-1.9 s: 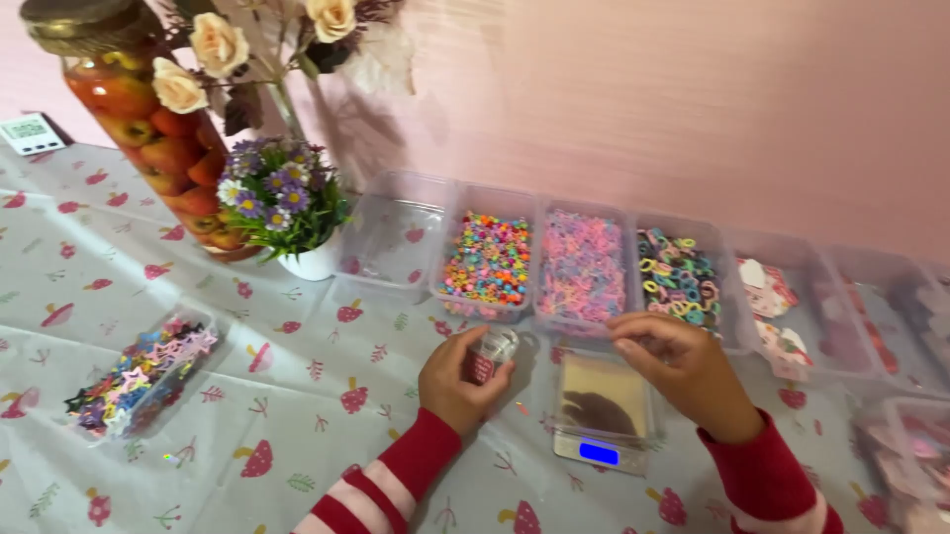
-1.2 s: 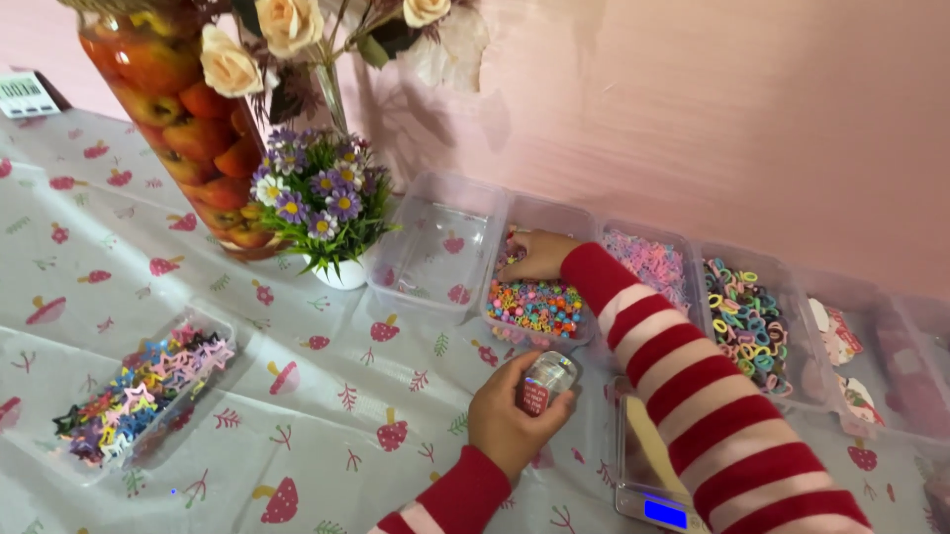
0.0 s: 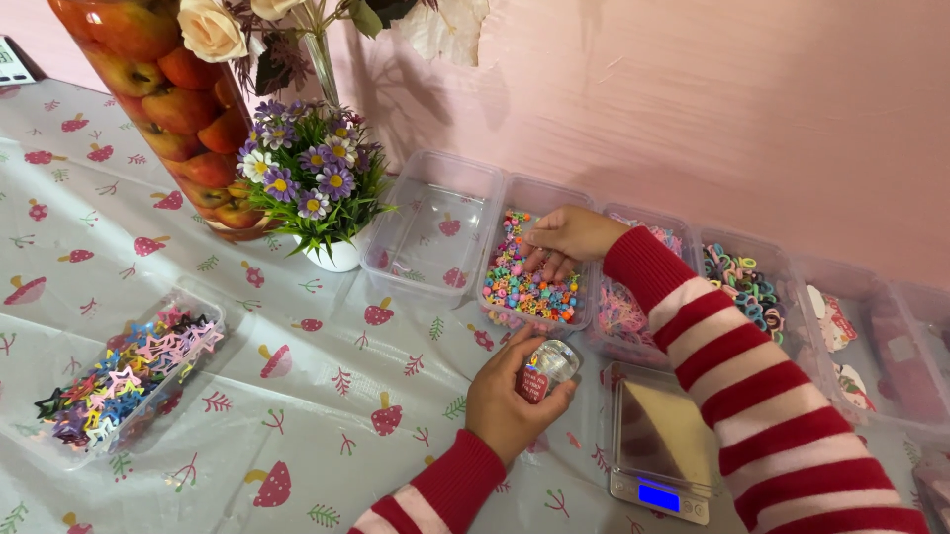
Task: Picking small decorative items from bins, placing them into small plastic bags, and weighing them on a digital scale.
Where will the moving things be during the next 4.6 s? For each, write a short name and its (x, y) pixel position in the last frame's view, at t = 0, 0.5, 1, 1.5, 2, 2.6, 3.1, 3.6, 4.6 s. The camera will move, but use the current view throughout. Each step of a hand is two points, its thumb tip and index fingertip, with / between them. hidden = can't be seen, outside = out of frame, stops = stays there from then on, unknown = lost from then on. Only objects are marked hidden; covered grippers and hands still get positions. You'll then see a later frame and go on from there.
small holographic plastic bag: (546, 369) (544, 371) (542, 367) (547, 389) (551, 386) (554, 382) (556, 376) (551, 374) (547, 374)
right hand: (523, 239)/(523, 258) (516, 274)/(523, 274) (533, 276)/(530, 277) (556, 377)/(552, 387) (568, 376)/(554, 379) (582, 370)/(567, 367) (603, 361)/(598, 352) (610, 310)/(592, 312) (522, 250)/(518, 253)

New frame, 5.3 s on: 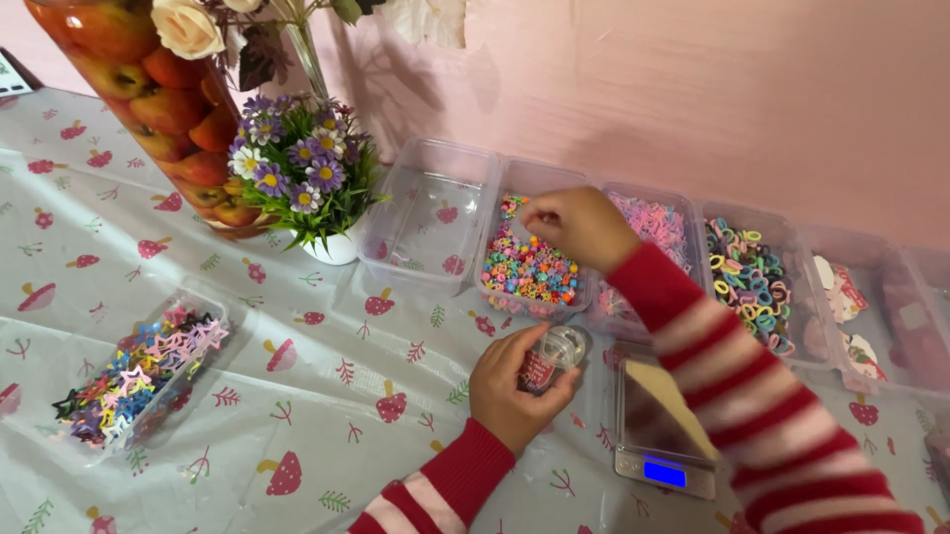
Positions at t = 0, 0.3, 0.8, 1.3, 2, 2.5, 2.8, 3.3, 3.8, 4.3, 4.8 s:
small holographic plastic bag: (551, 357) (550, 367) (549, 370) (556, 367) (550, 362) (548, 362) (549, 362) (553, 359) (550, 373) stops
magenta flower bead: hidden (573, 351) (540, 375) (542, 377) hidden hidden hidden hidden hidden hidden hidden
right hand: (529, 222)/(521, 235) (571, 360)/(574, 360) (573, 365)/(565, 365) (576, 377)/(562, 368) (573, 278)/(577, 292) (536, 224)/(534, 232) (525, 209)/(518, 223) (541, 268)/(540, 261) (565, 352)/(562, 366) (582, 385)/(550, 356) (572, 377)/(551, 350)

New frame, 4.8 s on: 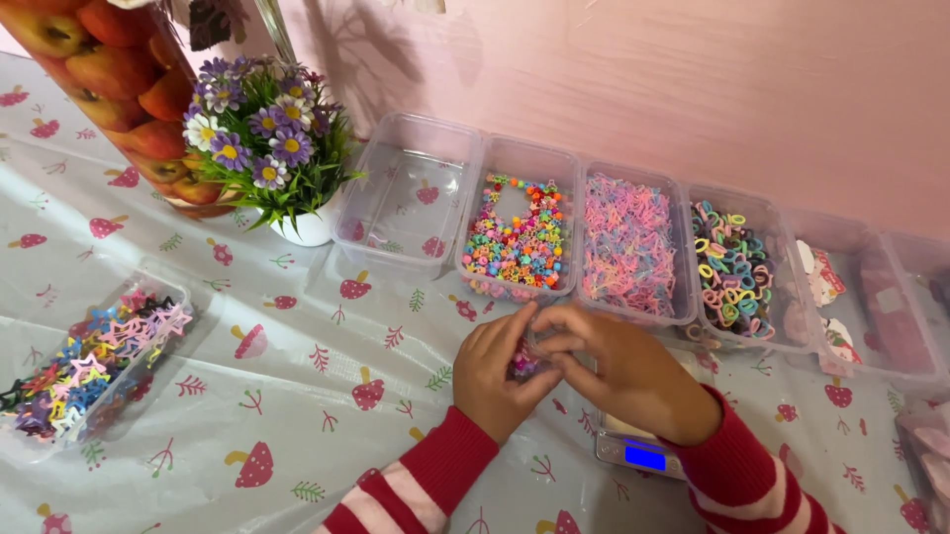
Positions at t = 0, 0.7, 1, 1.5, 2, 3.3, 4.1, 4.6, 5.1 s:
small holographic plastic bag: (527, 360) (537, 344) (538, 344) (535, 343) (537, 348) (539, 350) (534, 343) (525, 353) (524, 354)
right hand: (555, 362)/(534, 334) (525, 214)/(526, 224) (491, 191)/(483, 195) (502, 189)/(504, 204) (566, 331)/(552, 321) (525, 177)/(513, 185) (511, 195)/(507, 195) (547, 344)/(533, 325) (543, 383)/(526, 362)

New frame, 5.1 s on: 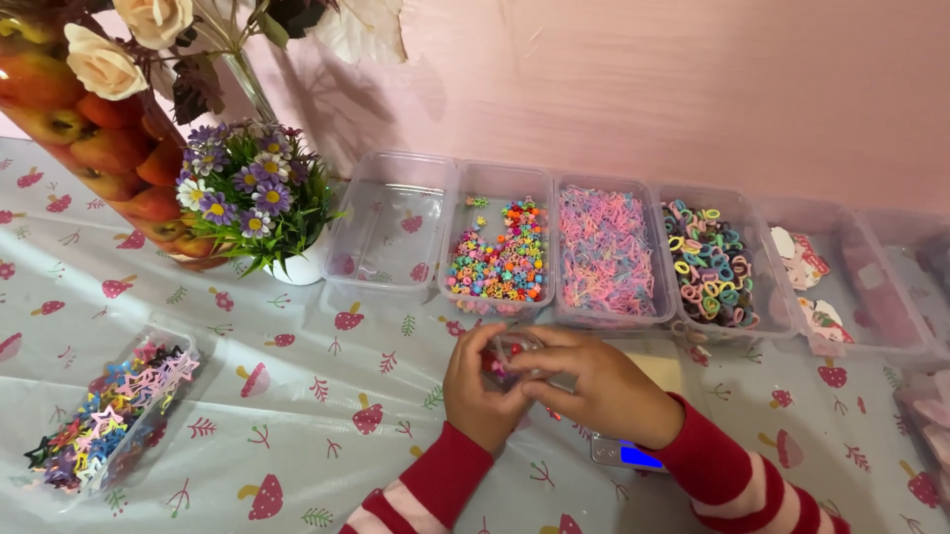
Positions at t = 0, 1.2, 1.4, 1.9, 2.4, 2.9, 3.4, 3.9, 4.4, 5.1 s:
small holographic plastic bag: (505, 363) (531, 389) (582, 410) (847, 502) outside outside hidden hidden hidden hidden
small clear plastic tray: (113, 415) (113, 415) (113, 415) (113, 415) (113, 415) (113, 415) (113, 415) (146, 405) (339, 382) (468, 173)
pile of colorful star clips: (113, 415) (113, 415) (113, 415) (113, 415) (113, 415) (113, 415) (113, 415) (144, 395) (341, 369) (461, 178)
left hand: (533, 373)/(501, 328) (546, 370)/(536, 360) (571, 391)/(571, 380) (490, 343)/(490, 343) unknown
right hand: (525, 389)/(507, 371) (555, 380)/(538, 361) (607, 395)/(593, 385) (884, 515)/(883, 513) outside outside (589, 380)/(580, 370) (421, 428)/(409, 423) (399, 378)/(372, 386) (467, 175)/(512, 155)

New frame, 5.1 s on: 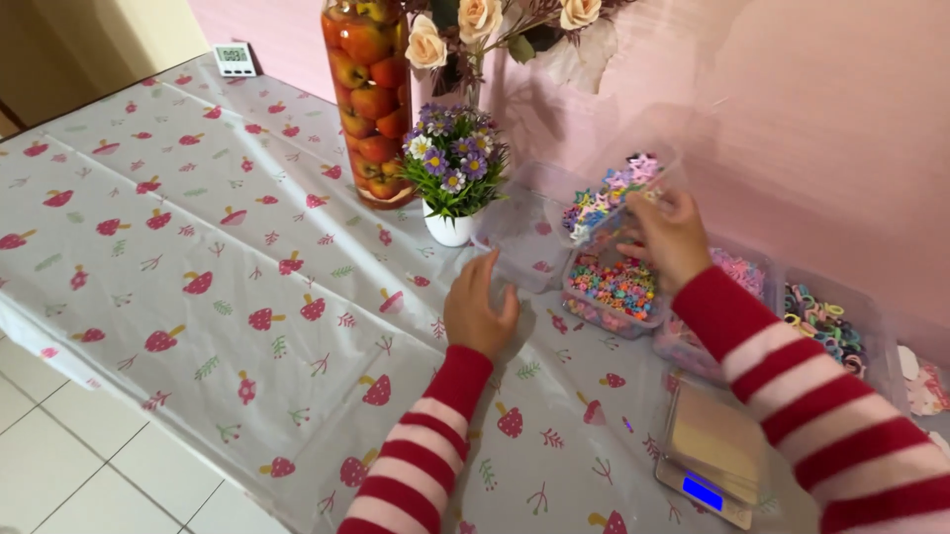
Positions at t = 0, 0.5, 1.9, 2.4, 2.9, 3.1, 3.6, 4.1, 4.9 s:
small clear plastic tray: (620, 193) (579, 169) (337, 287) (325, 277) stops
pile of colorful star clips: (609, 197) (535, 223) (541, 238) (541, 238) (538, 238) (568, 266) (614, 278) (626, 272) (626, 272)
clear plastic bin: (528, 225) (528, 225) (528, 225) (528, 225) (536, 227) (569, 256) (619, 267) (633, 265) (633, 265)
clear bin of colorful flower beads: (615, 279) (615, 279) (615, 279) (624, 273) (655, 229) (694, 207) (729, 198) (560, 209) (542, 232)
left hand: (508, 287)/(497, 252) (509, 292)/(500, 258) (354, 321)/(358, 306) (456, 304)/(459, 282) (523, 283)/(529, 275) (554, 311)/(562, 306) (617, 327)/(629, 318) (481, 285)/(488, 273) (507, 294)/(495, 256)
right hand: (627, 191)/(664, 189) (575, 219)/(609, 164) (633, 339)/(626, 317) (619, 338)/(617, 334) (653, 319)/(656, 320) (695, 301)/(701, 294) (719, 292)/(726, 282) (557, 279)/(568, 271) (559, 320)/(552, 279)

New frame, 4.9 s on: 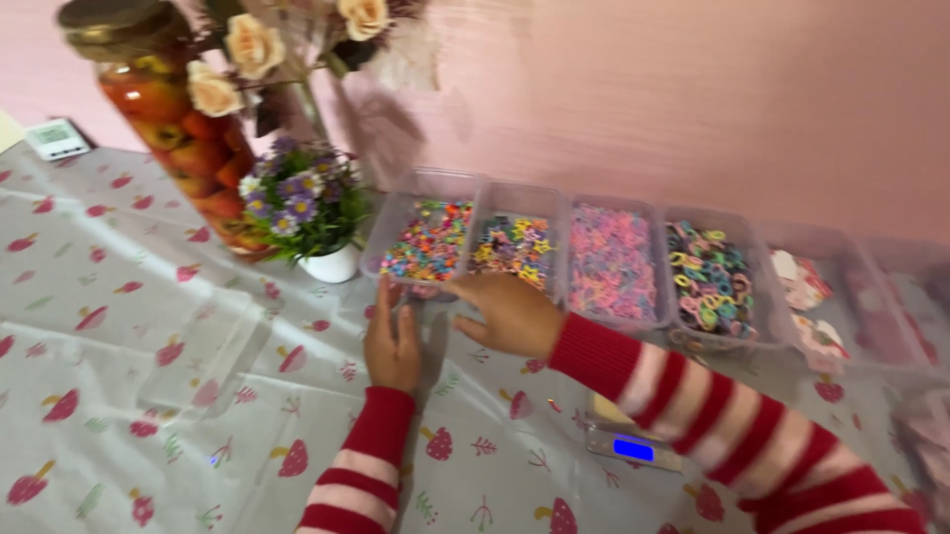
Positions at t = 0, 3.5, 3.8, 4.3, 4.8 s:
pink holographic pouch: hidden outside (881, 277) (716, 392) (730, 350)
left hand: (405, 310)/(383, 276) (504, 334)/(487, 309) (630, 361)/(630, 330) (723, 364)/(730, 337) (755, 366)/(731, 299)
right hand: (454, 325)/(437, 286) outside (892, 290)/(886, 269) (767, 365)/(752, 346) (759, 346)/(746, 335)

